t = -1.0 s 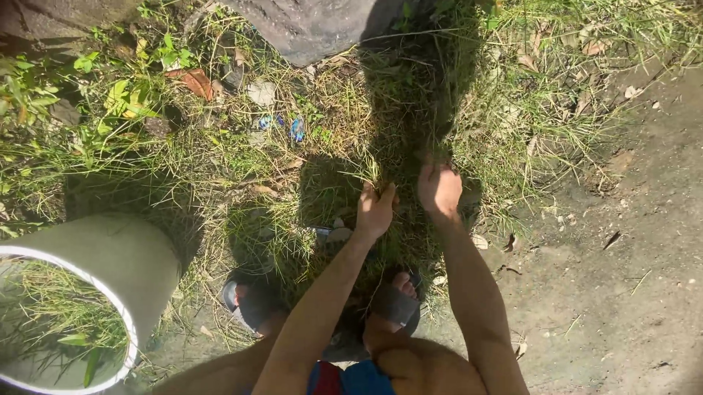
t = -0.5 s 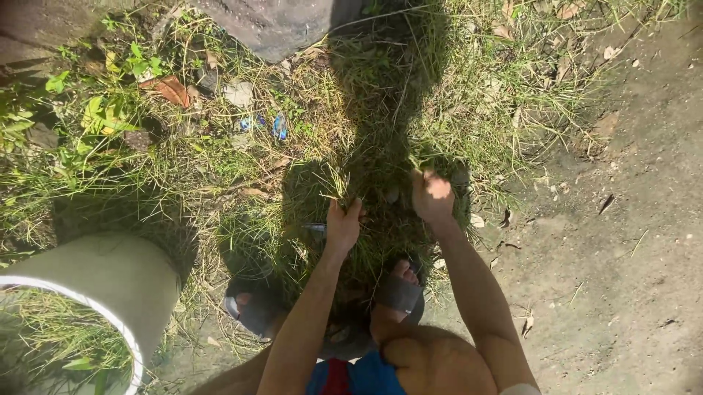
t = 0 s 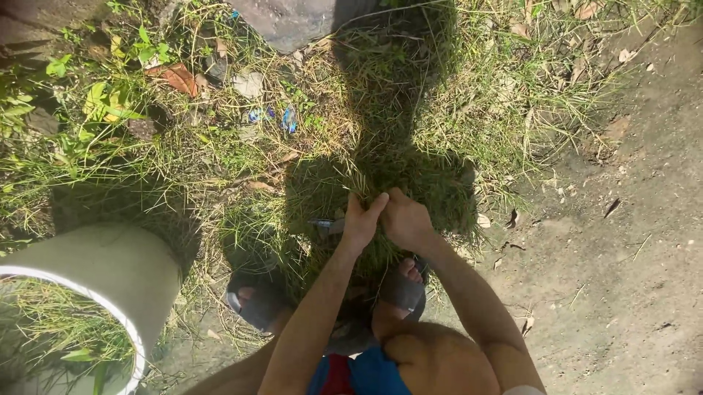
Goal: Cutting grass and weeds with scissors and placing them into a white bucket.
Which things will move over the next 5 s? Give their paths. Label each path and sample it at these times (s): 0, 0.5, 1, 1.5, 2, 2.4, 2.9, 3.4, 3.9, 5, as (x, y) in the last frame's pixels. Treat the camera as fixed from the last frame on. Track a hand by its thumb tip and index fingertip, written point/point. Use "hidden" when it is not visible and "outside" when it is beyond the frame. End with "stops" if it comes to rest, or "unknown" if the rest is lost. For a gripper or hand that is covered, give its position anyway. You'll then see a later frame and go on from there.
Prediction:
bunch of grass and weeds: (368, 203) (354, 203) (357, 208) (392, 226) (362, 216) (375, 212) (402, 193) (406, 197) (381, 237) (352, 223)
left hand: (377, 195)/(368, 189) (370, 195)/(369, 189) (371, 202)/(369, 193) (403, 216)/(390, 207) (374, 209)/(358, 196) (389, 204)/(379, 198) (413, 180)/(402, 185) (418, 184)/(399, 200) (386, 231)/(377, 246) (358, 201)/(372, 213)
right hand: (384, 207)/(388, 201) (471, 143)/(489, 140) (442, 187)/(443, 205) (413, 247)/(416, 256) (427, 188)/(447, 180) (414, 203)/(420, 210) (394, 215)/(403, 215) (389, 211)/(399, 220) (378, 263)/(383, 259) (357, 239)/(367, 235)

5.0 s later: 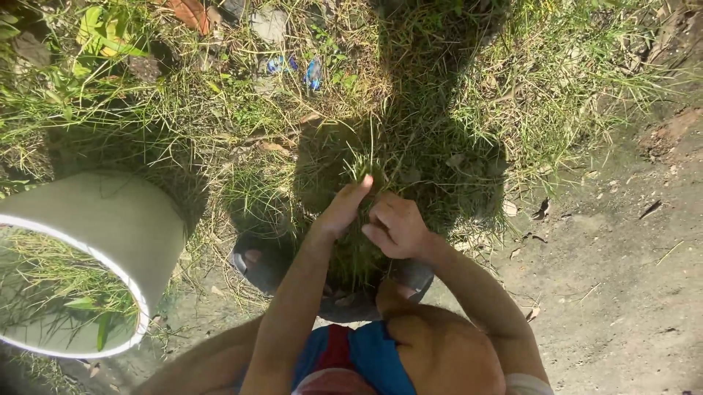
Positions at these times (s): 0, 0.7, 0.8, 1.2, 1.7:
bunch of grass and weeds: (361, 203) (243, 224) (184, 256) outside (8, 363)
left hand: (372, 180)/(384, 194) (238, 248)/(224, 257) (201, 281)/(176, 291) (30, 361)/outside (55, 363)/(45, 365)
right hand: (367, 223)/(379, 219) (314, 175)/(315, 153) (289, 222)/(275, 179) (225, 270)/(232, 253) outside

